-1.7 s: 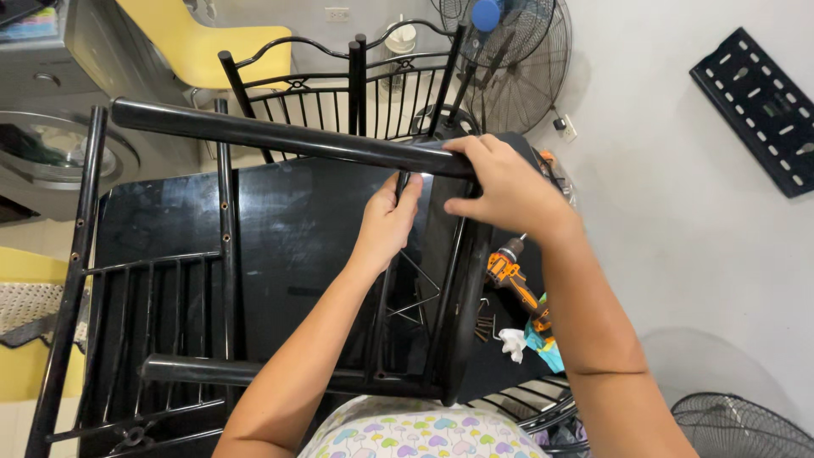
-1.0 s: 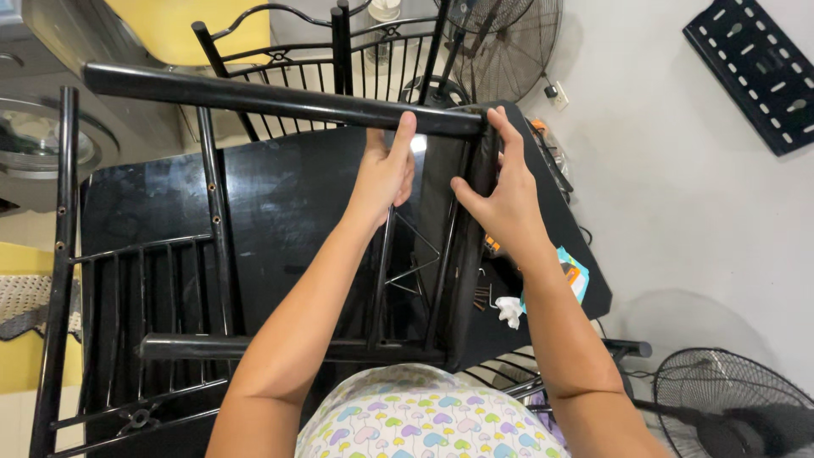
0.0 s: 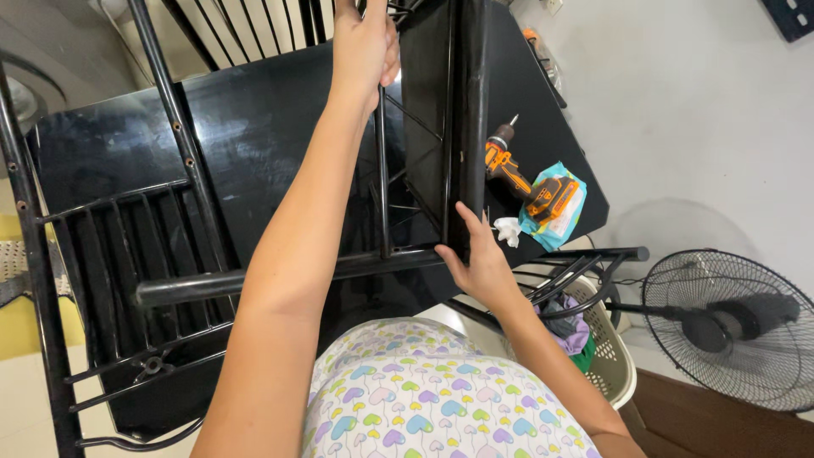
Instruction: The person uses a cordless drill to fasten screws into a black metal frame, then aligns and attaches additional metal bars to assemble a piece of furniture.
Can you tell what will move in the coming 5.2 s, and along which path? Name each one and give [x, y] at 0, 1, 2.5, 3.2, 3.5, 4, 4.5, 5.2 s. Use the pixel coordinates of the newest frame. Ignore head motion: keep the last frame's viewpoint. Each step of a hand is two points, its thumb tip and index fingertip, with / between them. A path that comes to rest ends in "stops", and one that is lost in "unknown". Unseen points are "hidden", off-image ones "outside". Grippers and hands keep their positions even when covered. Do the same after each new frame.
black metal chair seat frame with legs: [384, 134] [390, 136] [398, 86] [412, 106] [409, 104] [417, 99] [416, 104] [378, 105]
silver Allen key: [489, 211] [489, 211] hidden [509, 188] [510, 191] hidden hidden [476, 80]
left hand: outside [398, 58]/[392, 37] [418, 142]/[395, 105] [428, 167]/[401, 127] [431, 162]/[406, 127] [447, 158]/[424, 122] [452, 153]/[430, 117] [407, 157]/[380, 126]
right hand: [438, 251]/[461, 205] [419, 241]/[449, 199] [483, 158]/[483, 155] [505, 175]/[512, 178] [499, 174]/[514, 180] [498, 175]/[511, 179] [515, 152]/[516, 157] [493, 89]/[480, 85]

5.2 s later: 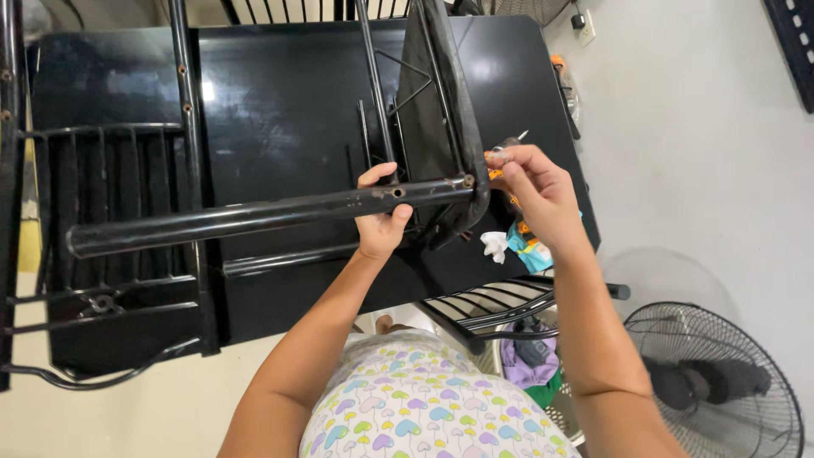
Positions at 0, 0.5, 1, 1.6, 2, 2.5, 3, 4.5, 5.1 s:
black metal chair seat frame with legs: [392, 150] [373, 154] [368, 156] stops
silver Allen key: [493, 156] [465, 174] [460, 174] [458, 177] [461, 193] [454, 184] [451, 173] stops
left hand: [410, 209]/[389, 168] [390, 209]/[365, 164] [386, 213]/[362, 167] [386, 215]/[362, 167] [388, 212]/[366, 166] [383, 212]/[372, 179] [381, 210]/[367, 172] stops
right hand: [508, 167]/[496, 160] [486, 178]/[471, 163] [489, 171]/[465, 166] [479, 175]/[460, 169] [482, 203]/[462, 187] [476, 205]/[461, 197] [471, 187]/[463, 179] [481, 192]/[457, 171] [484, 189]/[455, 173]

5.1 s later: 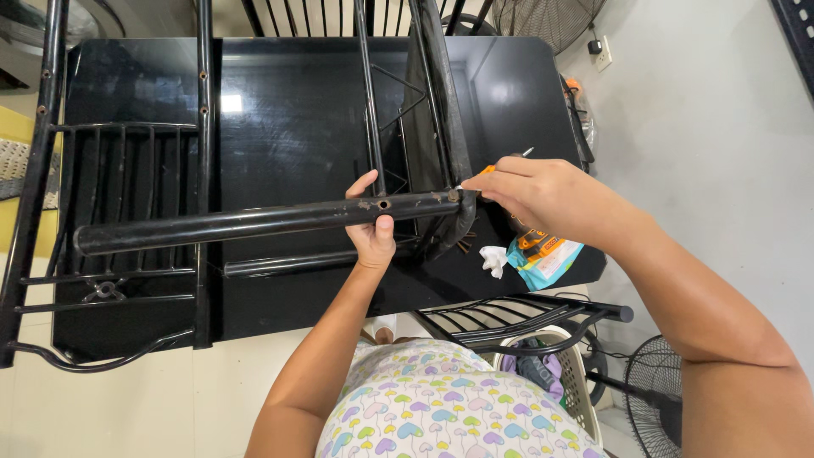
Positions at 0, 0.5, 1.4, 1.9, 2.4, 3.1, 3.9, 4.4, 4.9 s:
silver Allen key: [463, 187] [469, 192] [460, 177] [463, 205] [456, 189] [462, 205] [475, 192] stops
right hand: [496, 202]/[469, 185] [488, 215]/[478, 200] [447, 156]/[439, 152] [465, 239]/[460, 221] [428, 167]/[426, 153] [470, 250]/[463, 227] [493, 187]/[498, 191] [424, 209]/[426, 197] [485, 173]/[496, 176]

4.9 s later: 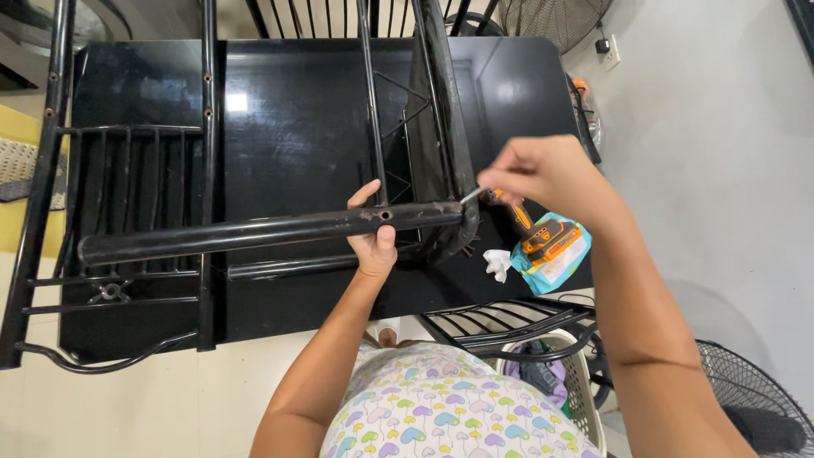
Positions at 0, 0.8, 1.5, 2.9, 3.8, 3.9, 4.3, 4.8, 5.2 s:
black metal chair seat frame with legs: [382, 173] [383, 174] [381, 173] [391, 172] [393, 171] [397, 171] [401, 169] [396, 177] [404, 165]
silver Allen key: [472, 195] [458, 197] [472, 217] [433, 191] [440, 196] [444, 189] [452, 180] [462, 188] [470, 195]
left hand: [389, 231]/[382, 198] [390, 229]/[386, 210] [387, 232]/[380, 196] [402, 236]/[390, 210] [437, 227]/[411, 205] [441, 235]/[413, 214] [435, 247]/[408, 215] [406, 229]/[410, 218] [406, 227]/[413, 215]
right hand: [485, 178]/[495, 181] [431, 180]/[429, 169] [478, 259]/[470, 230] [426, 202]/[455, 201] [447, 203]/[483, 214] [448, 196]/[483, 213] [457, 191]/[496, 211] [484, 228]/[457, 189] [489, 230]/[485, 189]

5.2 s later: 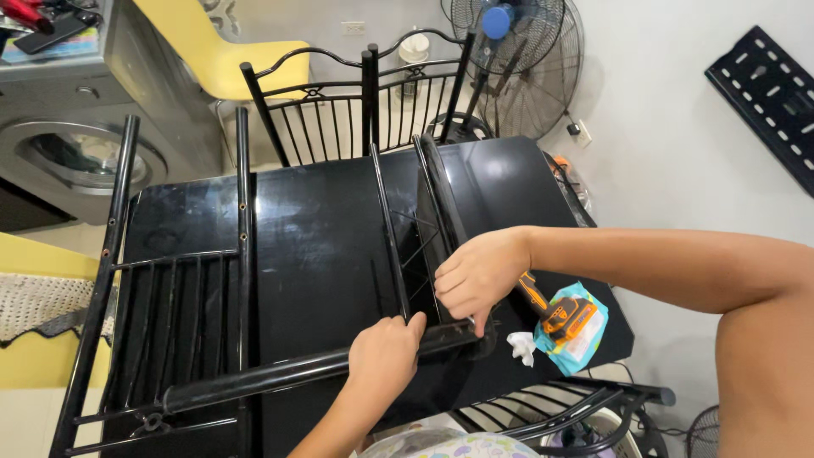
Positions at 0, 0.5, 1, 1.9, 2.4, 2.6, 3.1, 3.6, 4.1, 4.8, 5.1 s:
black metal chair seat frame with legs: [399, 282] [397, 283] [400, 286] [403, 285] [409, 285] [406, 283] [412, 281] [412, 281] [421, 274] [386, 253] [371, 238]
silver Allen key: [459, 305] [471, 315] [478, 316] [477, 290] [453, 290] [475, 286] [509, 293] [514, 310] [504, 308] [481, 302] [481, 302]
left hand: [408, 341]/[413, 328] [405, 336]/[409, 327] [408, 344]/[413, 330] [414, 337]/[416, 328] [419, 343]/[420, 323] [424, 345]/[420, 320] [423, 385]/[433, 395] [424, 349]/[412, 331] [438, 348]/[432, 334] [413, 309]/[412, 295] [401, 272]/[403, 260]
right hand: [482, 336]/[471, 299] [481, 332]/[476, 294] [485, 338]/[484, 298] [470, 302]/[497, 304] [452, 300]/[473, 310] [478, 260]/[481, 273] [507, 302]/[505, 299] [508, 317]/[514, 312] [464, 333]/[469, 317] [441, 251]/[456, 233] [427, 209]/[447, 198]

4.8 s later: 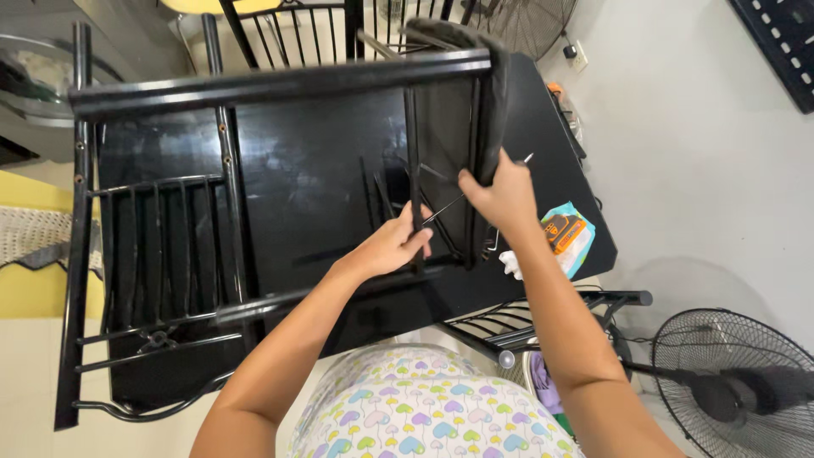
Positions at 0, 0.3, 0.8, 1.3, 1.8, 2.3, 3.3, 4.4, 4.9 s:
black metal chair seat frame with legs: [410, 172] [393, 155] [391, 145] [393, 140] [384, 135] [379, 125] [375, 139] [376, 136] [384, 138]
left hand: [430, 233]/[428, 219] [421, 194]/[422, 182] [412, 163]/[414, 155] [416, 167]/[417, 157] [405, 154]/[406, 146] [405, 192]/[399, 171] [402, 203]/[395, 186] [406, 209]/[395, 187] [332, 279]/[306, 263]
right hand: [463, 172]/[479, 153] [451, 126]/[471, 114] [440, 115]/[467, 112] [443, 115]/[467, 110] [428, 106]/[452, 103] [425, 115]/[452, 64] [434, 198]/[439, 139] [464, 228]/[483, 217] [470, 236]/[443, 221]

